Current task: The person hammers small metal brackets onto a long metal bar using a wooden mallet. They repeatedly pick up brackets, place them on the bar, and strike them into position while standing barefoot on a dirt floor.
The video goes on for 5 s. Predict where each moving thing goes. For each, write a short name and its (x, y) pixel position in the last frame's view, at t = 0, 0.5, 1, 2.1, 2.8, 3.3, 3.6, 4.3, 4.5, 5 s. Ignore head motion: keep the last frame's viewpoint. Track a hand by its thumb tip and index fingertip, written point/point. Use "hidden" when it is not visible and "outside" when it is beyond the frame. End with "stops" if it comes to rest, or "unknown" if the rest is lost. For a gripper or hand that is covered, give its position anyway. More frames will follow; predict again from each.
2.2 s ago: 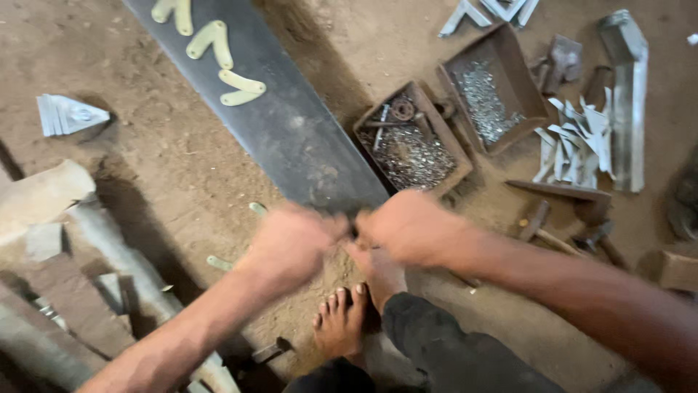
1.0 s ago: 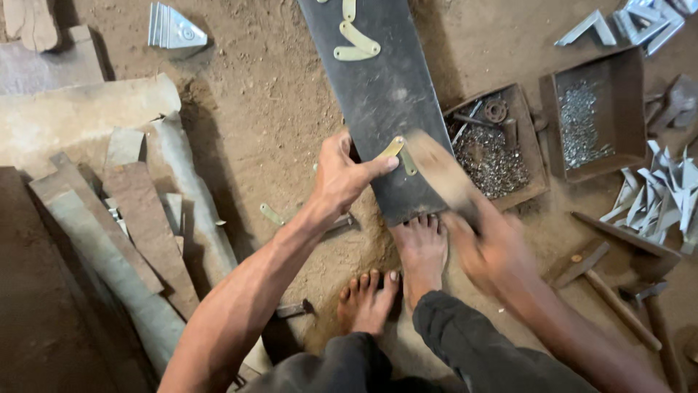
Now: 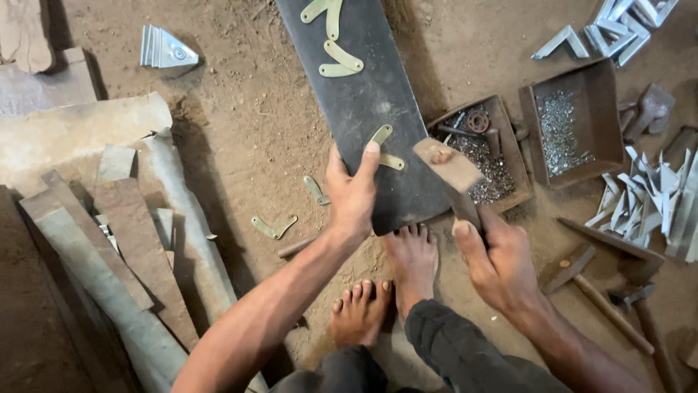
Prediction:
wooden-handled hammer: (460, 194) (459, 212) (477, 216) (436, 201) (477, 216) (489, 222) (505, 243) (478, 192) (441, 188) (474, 215)
brass V-shaped hinged bracket: (383, 148) (383, 149) (384, 148) (383, 149) (382, 160) (383, 158) (383, 159) (383, 157) (382, 157) (323, 192)
left hand: (365, 139)/(362, 132) (376, 150)/(371, 142) (376, 151)/(373, 142) (373, 152)/(370, 141) (374, 189)/(376, 170) (378, 167)/(371, 152) (379, 166)/(374, 151) (381, 163)/(374, 150) (377, 167)/(372, 150) (316, 152)/(284, 110)
right hand: (461, 225)/(469, 237) (446, 222)/(457, 227) (443, 219)/(449, 211) (433, 225)/(439, 216) (472, 246)/(474, 263) (444, 225)/(453, 221) (444, 225)/(451, 216) (442, 225)/(446, 213) (442, 224)/(448, 215) (467, 247)/(472, 246)

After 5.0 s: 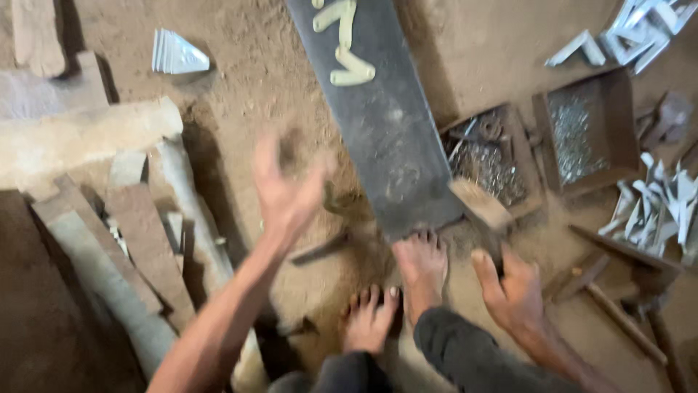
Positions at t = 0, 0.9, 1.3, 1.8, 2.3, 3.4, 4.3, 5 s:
wooden-handled hammer: (485, 224) (479, 200) (434, 177) (455, 185) (462, 157) (441, 211) (437, 183) (517, 282)
brass V-shaped hinged bracket: (354, 70) (392, 153) (388, 158) (393, 157) (393, 158) (392, 160) (388, 161) (408, 208)
left hand: (326, 159)/(295, 117) (381, 129)/(375, 130) (379, 128)/(376, 126) (378, 129)/(375, 124) (381, 131)/(378, 130) (381, 132)/(376, 133) (378, 130)/(374, 126) (390, 193)/(395, 199)
right hand: (478, 257)/(482, 255) (462, 225)/(463, 234) (459, 220)/(482, 221) (454, 220)/(464, 223) (470, 200)/(470, 228) (449, 231)/(461, 225) (452, 224)/(471, 225) (442, 233)/(432, 204)

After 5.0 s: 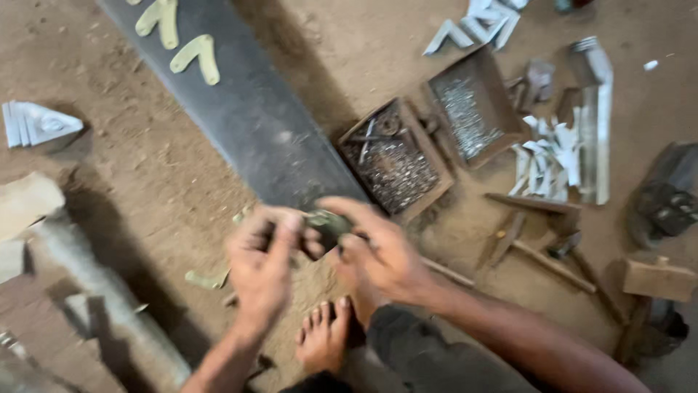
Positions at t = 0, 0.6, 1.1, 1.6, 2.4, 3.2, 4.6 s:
wooden-handled hammer: (436, 269) (436, 269) (424, 268) (383, 219) (429, 298) (428, 264) (416, 281)
brass V-shaped hinged bracket: (322, 222) (323, 199) (302, 192) (307, 189) (329, 255) (293, 182) (315, 217)
left hand: (291, 215)/(300, 220) (320, 198)/(314, 216) (290, 206)/(239, 177) (296, 199)/(288, 187) (315, 269)/(324, 262) (271, 195)/(232, 173) (293, 226)/(286, 234)
right hand: (357, 239)/(341, 214) (324, 220)/(335, 214) (424, 278)/(435, 268) (401, 249)/(404, 236) (348, 264)/(339, 253) (429, 282)/(435, 269) (337, 220)/(342, 218)

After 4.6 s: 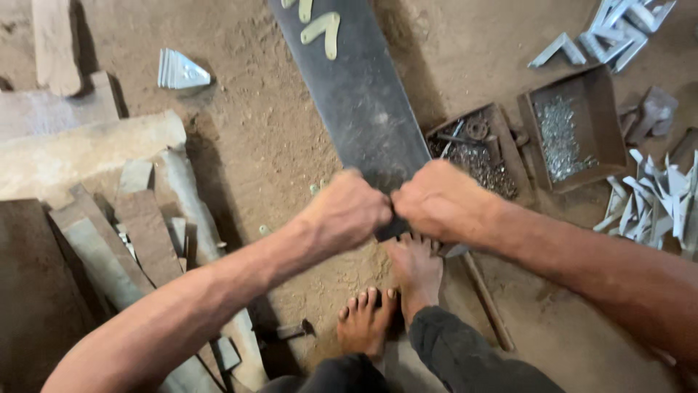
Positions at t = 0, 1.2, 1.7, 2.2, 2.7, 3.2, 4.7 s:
wooden-handled hammer: (480, 289) (506, 267) (434, 183) (430, 181) (427, 182) (481, 213) (483, 226)
brass V-shaped hinged bracket: (390, 203) (373, 157) (373, 156) (374, 156) (373, 155) (353, 162) hidden
brass V-shaped hinged bracket: (324, 31) (324, 31) (324, 31) (324, 31) (324, 31) (324, 31) (376, 155)
left hand: (368, 206)/(359, 213) (355, 151)/(366, 147) (375, 161)/(370, 149) (374, 159)/(368, 147) (371, 160)/(367, 147) (346, 168)/(340, 162) (369, 159)/(366, 149)
right hand: (411, 211)/(416, 210) (505, 300)/(510, 287) (447, 219)/(456, 217) (443, 227)/(456, 223) (445, 222)/(456, 219) (475, 246)/(483, 253) (443, 223)/(448, 211)

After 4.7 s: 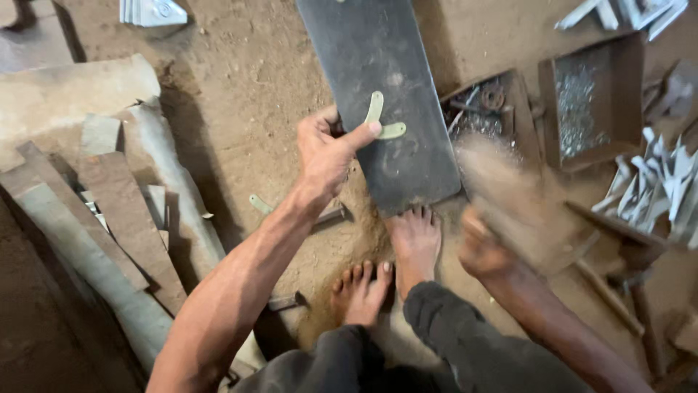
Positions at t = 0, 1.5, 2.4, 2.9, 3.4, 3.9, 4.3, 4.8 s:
wooden-handled hammer: (502, 207) (475, 170) (434, 127) (432, 97) (428, 148) (466, 102) (427, 129) (453, 146)
left hand: (374, 125)/(370, 112) (373, 143)/(334, 88) (386, 129)/(381, 116) (386, 126)/(382, 110) stops
right hand: (450, 199)/(455, 186) (472, 211)/(472, 217) (453, 172)/(451, 181) (461, 156)/(483, 170) (441, 190)/(454, 189) (463, 164)/(468, 194) (448, 181)/(470, 183) (468, 195)/(477, 200)

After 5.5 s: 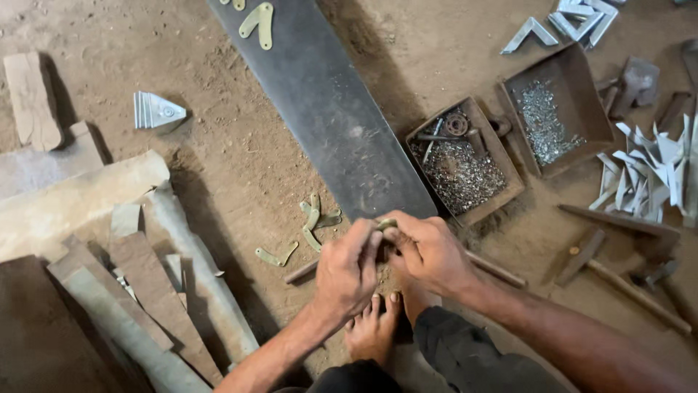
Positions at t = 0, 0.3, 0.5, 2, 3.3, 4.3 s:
wooden-handled hammer: (480, 263) (480, 263) (480, 263) (452, 252) (468, 197) (440, 177)
brass V-shaped hinged bracket: (384, 225) (396, 235) (381, 200) (350, 166) (358, 170) (358, 170)
left hand: (379, 240)/(383, 238) (373, 244)/(369, 241) (367, 219)/(360, 221) (347, 165)/(315, 145) (354, 158)/(353, 154) (349, 161)/(349, 169)
right hand: (392, 232)/(380, 228) (418, 246)/(421, 241) (403, 220)/(407, 211) (475, 274)/(492, 257) (452, 222)/(463, 219) (463, 228)/(471, 228)

